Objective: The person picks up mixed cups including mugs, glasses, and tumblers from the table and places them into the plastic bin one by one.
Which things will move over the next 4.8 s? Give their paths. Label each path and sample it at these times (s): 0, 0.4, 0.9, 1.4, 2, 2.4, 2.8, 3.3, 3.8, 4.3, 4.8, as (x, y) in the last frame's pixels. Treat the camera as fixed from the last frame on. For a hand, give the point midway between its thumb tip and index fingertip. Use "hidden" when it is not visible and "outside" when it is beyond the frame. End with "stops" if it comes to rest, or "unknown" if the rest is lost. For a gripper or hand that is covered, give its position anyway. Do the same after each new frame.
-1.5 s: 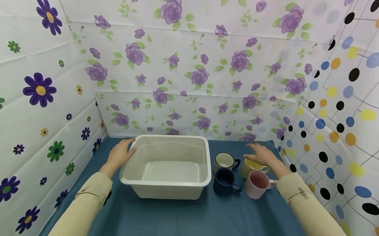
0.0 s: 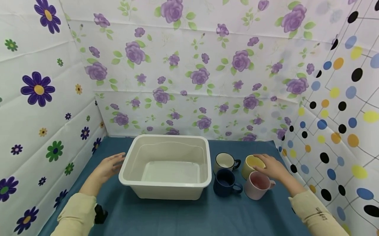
right hand: (249, 160) (250, 162) (250, 165) (252, 168) (250, 172) (249, 174) (249, 177) stops

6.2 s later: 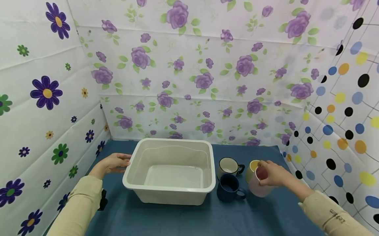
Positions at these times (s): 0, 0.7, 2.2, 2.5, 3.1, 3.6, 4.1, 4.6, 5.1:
pink mug: (261, 182) (253, 173) (224, 149) (217, 145) (200, 145) (182, 146) (169, 153) (165, 159) (160, 166)
right hand: (254, 174) (246, 163) (215, 138) (207, 136) (190, 136) (172, 138) (161, 143) (158, 150) (153, 157)

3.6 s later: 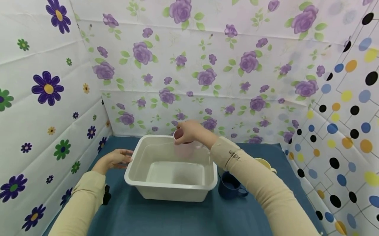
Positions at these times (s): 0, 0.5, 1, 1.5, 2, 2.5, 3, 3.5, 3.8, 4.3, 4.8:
pink mug: (184, 144) (171, 150) (167, 156) (162, 162) (158, 164) stops
right hand: (175, 135) (163, 140) (159, 147) (155, 154) (152, 157) (152, 160) (152, 163) (154, 160) (155, 159) (161, 160) (163, 160)

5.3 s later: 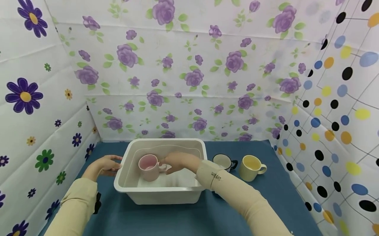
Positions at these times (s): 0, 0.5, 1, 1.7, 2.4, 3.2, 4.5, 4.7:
right hand: (162, 169) (167, 169) (171, 172) (186, 173) (207, 171) (216, 170) (213, 176) (213, 176)

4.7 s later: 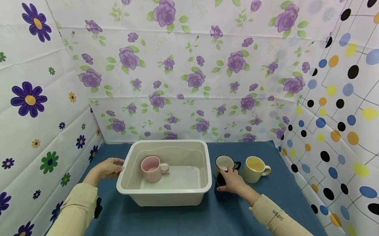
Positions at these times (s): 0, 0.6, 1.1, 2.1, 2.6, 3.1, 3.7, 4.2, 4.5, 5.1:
dark blue mug: (224, 187) (225, 186) (225, 187) (224, 186) (225, 180) (227, 171) (226, 159) (218, 149) (210, 148) (198, 146)
right hand: (215, 178) (215, 178) (215, 178) (217, 178) (219, 172) (221, 164) (221, 151) (212, 141) (204, 139) (190, 138)

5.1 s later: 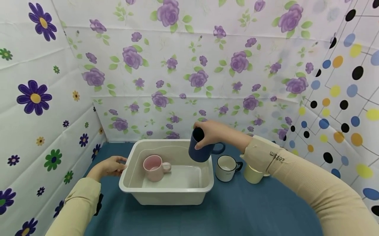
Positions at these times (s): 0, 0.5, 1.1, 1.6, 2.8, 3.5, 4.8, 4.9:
dark blue mug: (201, 145) (193, 150) (186, 154) (184, 156) (182, 164) (180, 170) stops
right hand: (192, 138) (183, 144) (177, 148) (175, 151) (173, 158) (172, 165) (175, 163) (176, 162)

